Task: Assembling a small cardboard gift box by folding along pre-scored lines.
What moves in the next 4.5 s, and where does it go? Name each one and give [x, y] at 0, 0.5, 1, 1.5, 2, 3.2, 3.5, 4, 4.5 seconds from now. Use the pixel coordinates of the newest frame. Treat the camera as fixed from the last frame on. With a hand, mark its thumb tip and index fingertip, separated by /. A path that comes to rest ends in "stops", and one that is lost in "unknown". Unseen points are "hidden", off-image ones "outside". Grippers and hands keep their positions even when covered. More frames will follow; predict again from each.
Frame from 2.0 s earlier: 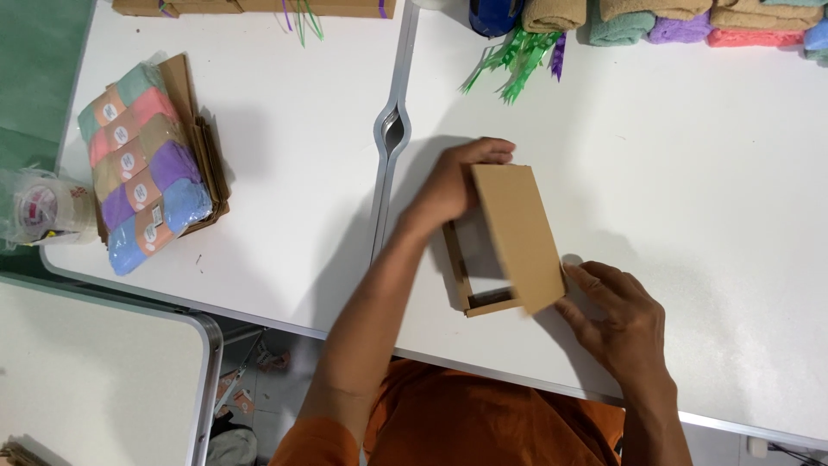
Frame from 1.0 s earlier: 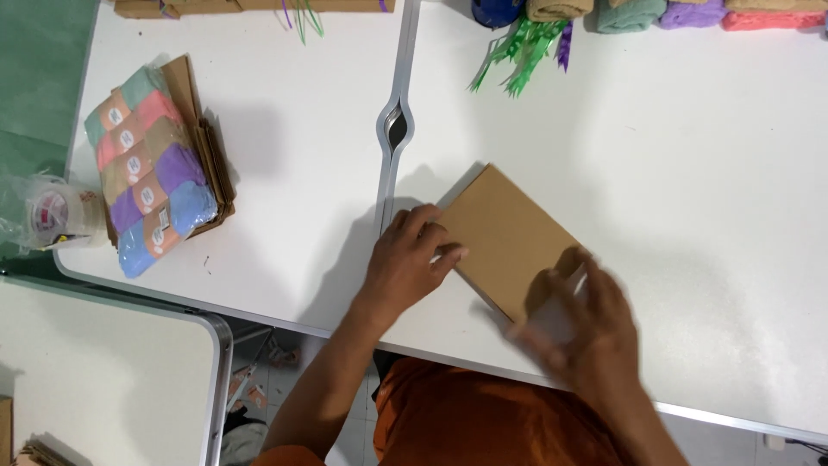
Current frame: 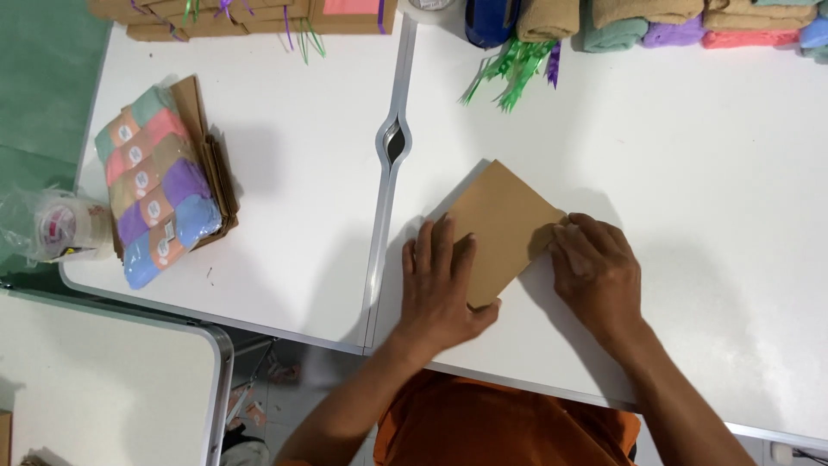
small brown cardboard gift box: [492, 236] [506, 248] [496, 253] [509, 244] [506, 253] [507, 240] stops
left hand: [494, 304]/[472, 240] [491, 255]/[469, 255] [509, 194]/[511, 185] [498, 185]/[496, 178] [492, 184]/[490, 179] [481, 176]/[481, 180] [485, 177]/[480, 173] stops
right hand: [556, 241]/[553, 231] [546, 237]/[554, 219] [476, 296]/[519, 252] [464, 293]/[506, 213] [567, 286]/[597, 266] [525, 307]/[572, 244] [483, 294]/[521, 207] [478, 219]/[499, 181] [546, 241]/[577, 203]

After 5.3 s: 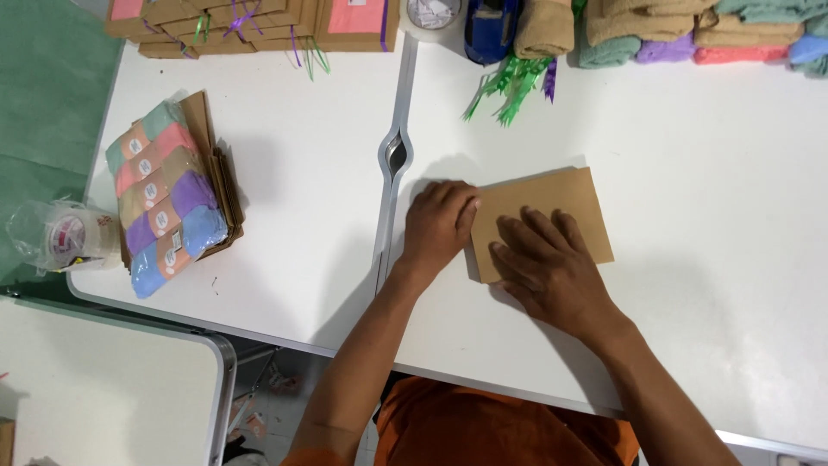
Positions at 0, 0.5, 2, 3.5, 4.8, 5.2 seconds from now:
small piece of clear tape: hidden hidden hidden [472, 25] [485, 186] [489, 188]
left hand: [478, 201]/[478, 193] [477, 209]/[479, 197] [477, 209]/[474, 197] [473, 205]/[470, 200] [474, 186]/[483, 171] [492, 188]/[492, 184]
right hand: [499, 286]/[494, 251] [535, 222]/[536, 204] outside/[491, 13] [479, 29]/[475, 41] [567, 145]/[508, 209] [556, 143]/[490, 188]

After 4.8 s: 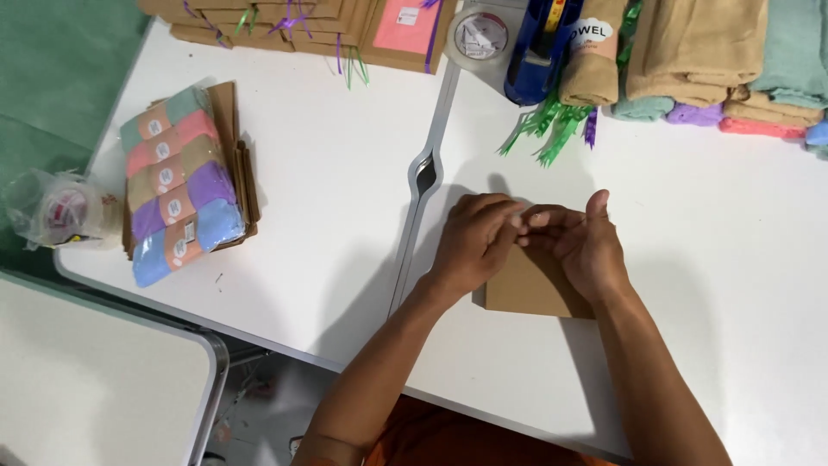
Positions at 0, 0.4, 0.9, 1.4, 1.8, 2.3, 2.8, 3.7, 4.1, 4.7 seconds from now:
left hand: [513, 219]/[526, 205] [530, 222]/[530, 219] [526, 212]/[531, 219] [518, 222]/[512, 187] [525, 243]/[524, 223] [534, 246]/[530, 228] [526, 240]/[528, 230] stops
right hand: [614, 192]/[544, 245] [603, 189]/[527, 222] [548, 222]/[533, 207] [535, 216]/[535, 219] [576, 321]/[614, 256] [578, 334]/[614, 289] [562, 230]/[553, 230] [556, 225]/[556, 232] [554, 228]/[557, 234] [554, 234]/[557, 233]

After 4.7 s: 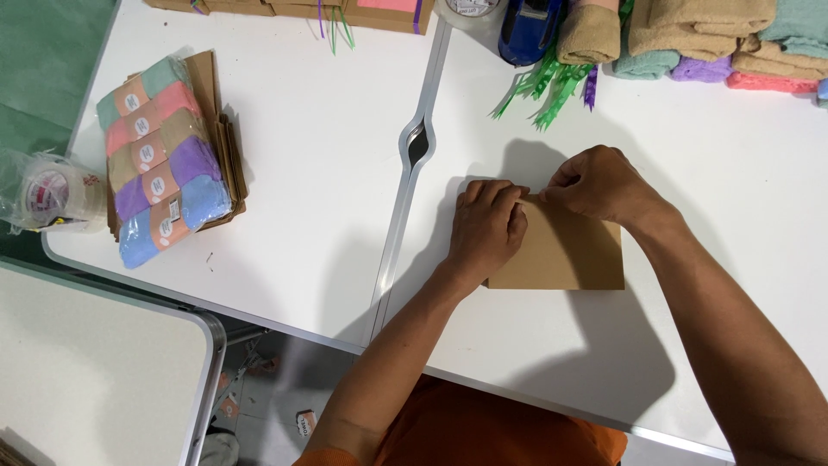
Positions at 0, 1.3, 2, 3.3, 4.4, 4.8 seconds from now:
left hand: [519, 207]/[522, 196] [519, 207]/[516, 202] [520, 206]/[519, 191] [511, 200]/[517, 196] [507, 198]/[515, 189] [548, 198]/[549, 197]
right hand: [549, 200]/[553, 200] [549, 197]/[562, 198] [583, 191]/[581, 181] [569, 201]/[564, 189] [575, 277]/[597, 214] [558, 290]/[574, 253]

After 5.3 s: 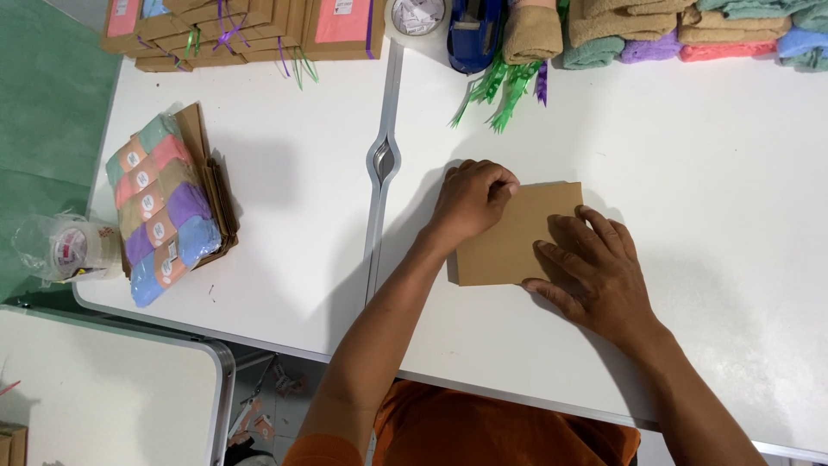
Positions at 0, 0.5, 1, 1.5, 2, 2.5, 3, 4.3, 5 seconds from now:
left hand: [509, 189]/[513, 186] [505, 193]/[505, 194] [514, 190]/[505, 193] [514, 190]/[511, 189] [471, 196]/[471, 194] [456, 233]/[445, 204] [463, 213]/[452, 197] stops
right hand: [528, 284]/[538, 246] [529, 285]/[541, 248] [528, 285]/[540, 247] [527, 286]/[541, 247] [527, 285]/[542, 246] [525, 297]/[544, 248] [497, 295]/[484, 216] [504, 294]/[486, 198] [504, 292]/[478, 196]

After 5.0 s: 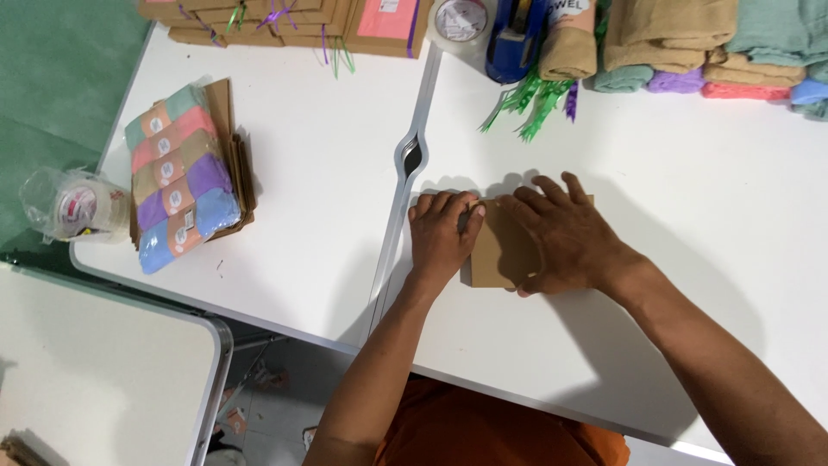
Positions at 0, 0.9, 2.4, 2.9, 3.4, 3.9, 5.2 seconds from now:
left hand: [484, 209]/[476, 199] [482, 210]/[478, 201] [481, 221]/[472, 194] [478, 240]/[475, 231] [492, 218]/[478, 209] [506, 245]/[488, 210] [495, 234]/[469, 197]
right hand: [518, 295]/[501, 201] [513, 301]/[508, 213] [523, 301]/[514, 216] [524, 235]/[546, 193] [568, 226]/[568, 224] [569, 217]/[577, 215] [494, 183]/[489, 173]

